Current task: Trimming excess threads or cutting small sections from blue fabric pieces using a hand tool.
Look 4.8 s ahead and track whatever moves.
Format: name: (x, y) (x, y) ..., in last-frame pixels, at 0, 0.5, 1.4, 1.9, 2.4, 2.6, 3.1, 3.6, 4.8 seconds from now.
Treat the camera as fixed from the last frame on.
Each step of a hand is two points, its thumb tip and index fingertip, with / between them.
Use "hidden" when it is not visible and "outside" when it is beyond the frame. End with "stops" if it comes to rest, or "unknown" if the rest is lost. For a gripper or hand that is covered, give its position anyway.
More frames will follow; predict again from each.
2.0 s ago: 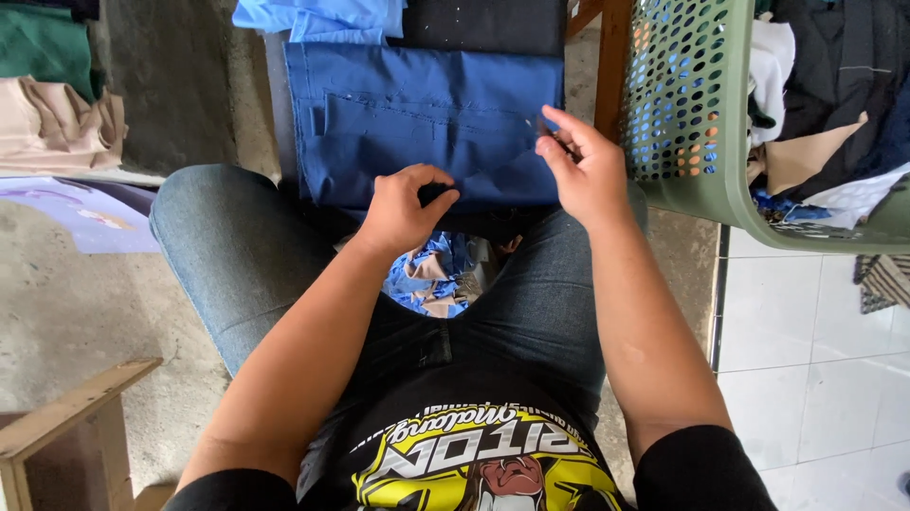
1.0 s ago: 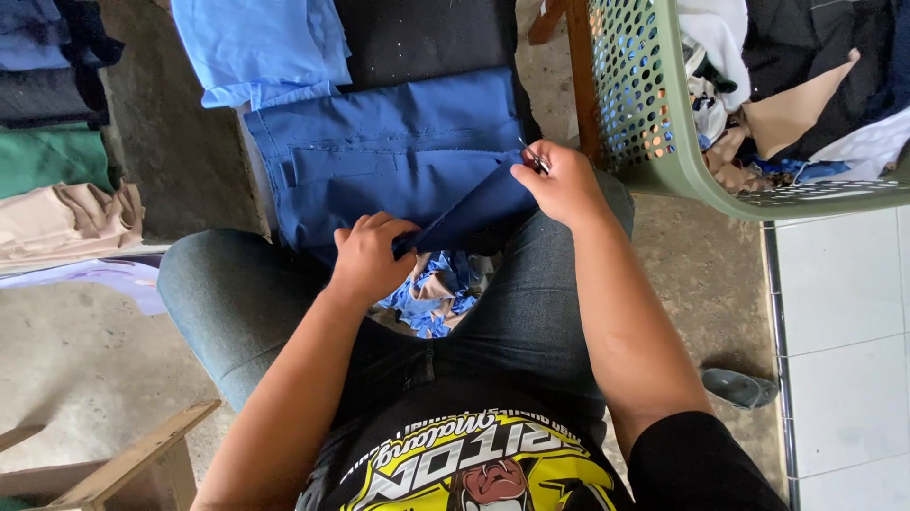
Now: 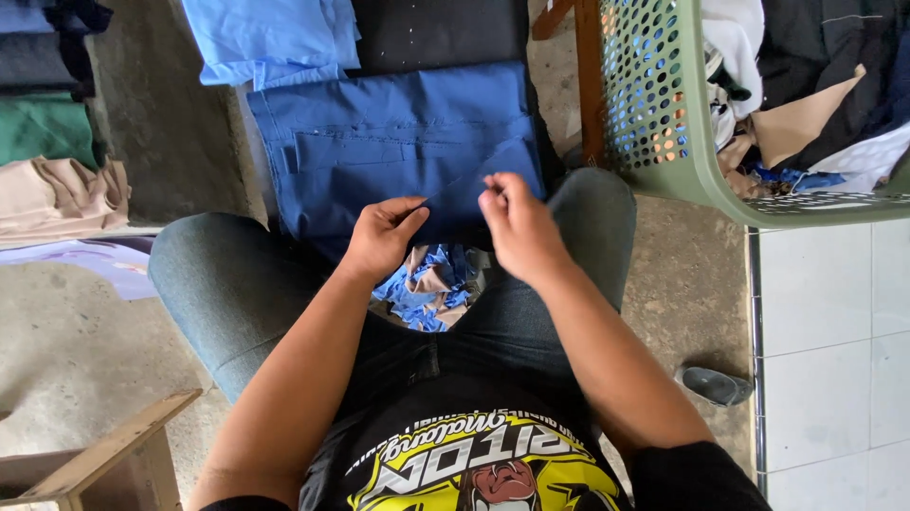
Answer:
small black thread snips: (493, 186) (463, 219) (485, 212) (475, 223) (475, 224) (476, 223) (481, 222) (482, 221) (495, 219)
left hand: (427, 208)/(435, 200) (435, 221)/(445, 206) (441, 224)/(443, 201) (449, 215)/(452, 203) (449, 217)/(454, 205) stops
right hand: (483, 197)/(490, 184) (453, 229)/(471, 217) (476, 219)/(486, 208) (465, 230)/(479, 214) (466, 230)/(477, 217) (468, 229)/(478, 218) (473, 228)/(482, 218) (473, 227)/(484, 216) (483, 222)/(492, 212)

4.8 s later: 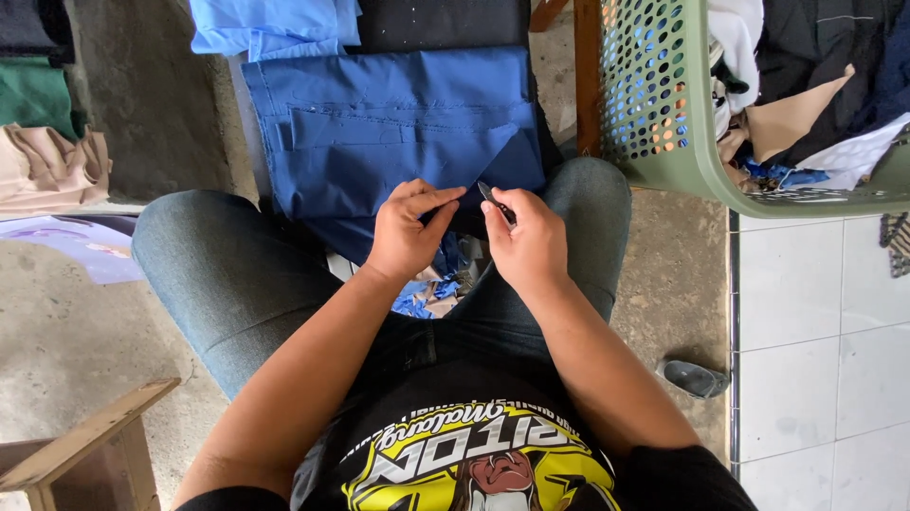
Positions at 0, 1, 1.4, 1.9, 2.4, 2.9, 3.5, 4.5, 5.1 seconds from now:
left hand: (452, 200)/(461, 189) (465, 180)/(468, 170) (466, 182)/(470, 174) (462, 182)/(466, 175) (461, 183)/(465, 178) (463, 183)/(467, 177) (461, 186)/(464, 181) stops

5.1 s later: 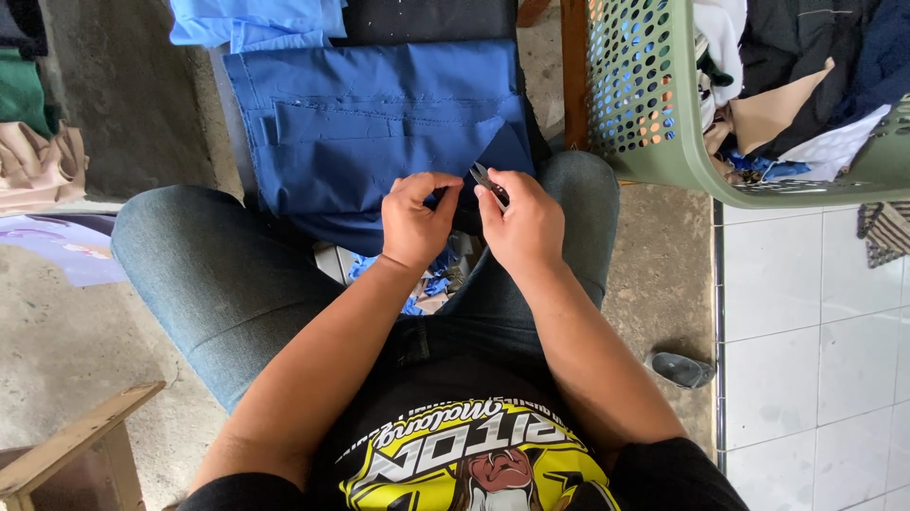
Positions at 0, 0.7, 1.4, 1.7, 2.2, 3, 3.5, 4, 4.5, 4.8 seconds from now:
small black thread snips: (488, 183) (491, 185) (486, 189) (487, 188) (495, 187) (510, 164) (486, 181) (477, 182) (482, 182) (488, 180)
right hand: (478, 188)/(490, 175) (483, 186)/(491, 177) (480, 195)/(488, 180) (482, 195)/(490, 179) (489, 189)/(494, 177) (497, 165)/(506, 152) (479, 186)/(485, 168) (471, 186)/(475, 170) (477, 183)/(479, 170) (482, 183)/(487, 168)

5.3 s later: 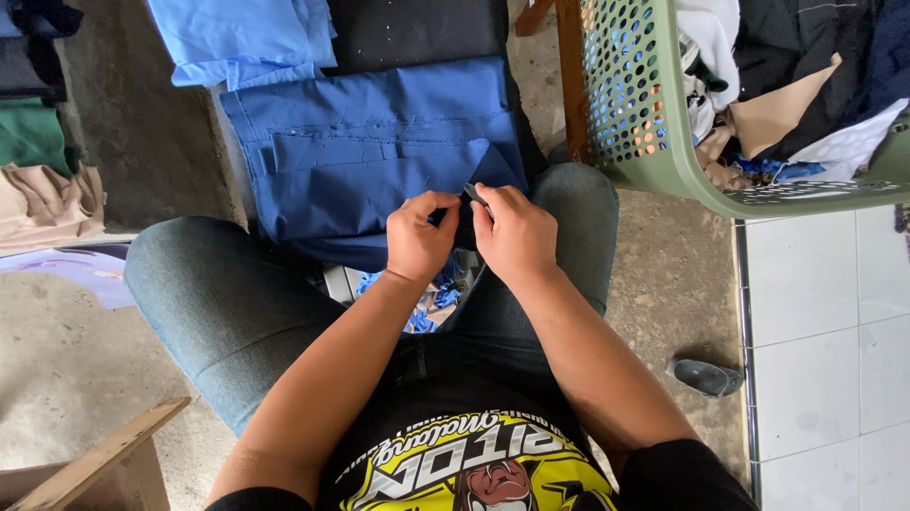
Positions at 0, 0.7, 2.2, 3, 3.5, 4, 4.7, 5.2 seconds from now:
small black thread snips: (478, 200) (498, 192) (488, 197) (487, 193) (487, 191) (488, 192) (501, 182) (497, 174)
left hand: (453, 203)/(456, 198) (468, 192)/(460, 182) (463, 191)/(469, 185) (461, 187)/(461, 182) (461, 185)/(461, 183) (466, 191)/(466, 187) (468, 192)/(468, 189) (468, 189)/(474, 184)
right hand: (473, 202)/(478, 190) (488, 194)/(498, 177) (481, 197)/(485, 187) (480, 194)/(484, 180) (481, 193)/(485, 178) (483, 194)/(486, 179) (491, 188)/(499, 162) (488, 184)/(483, 160)

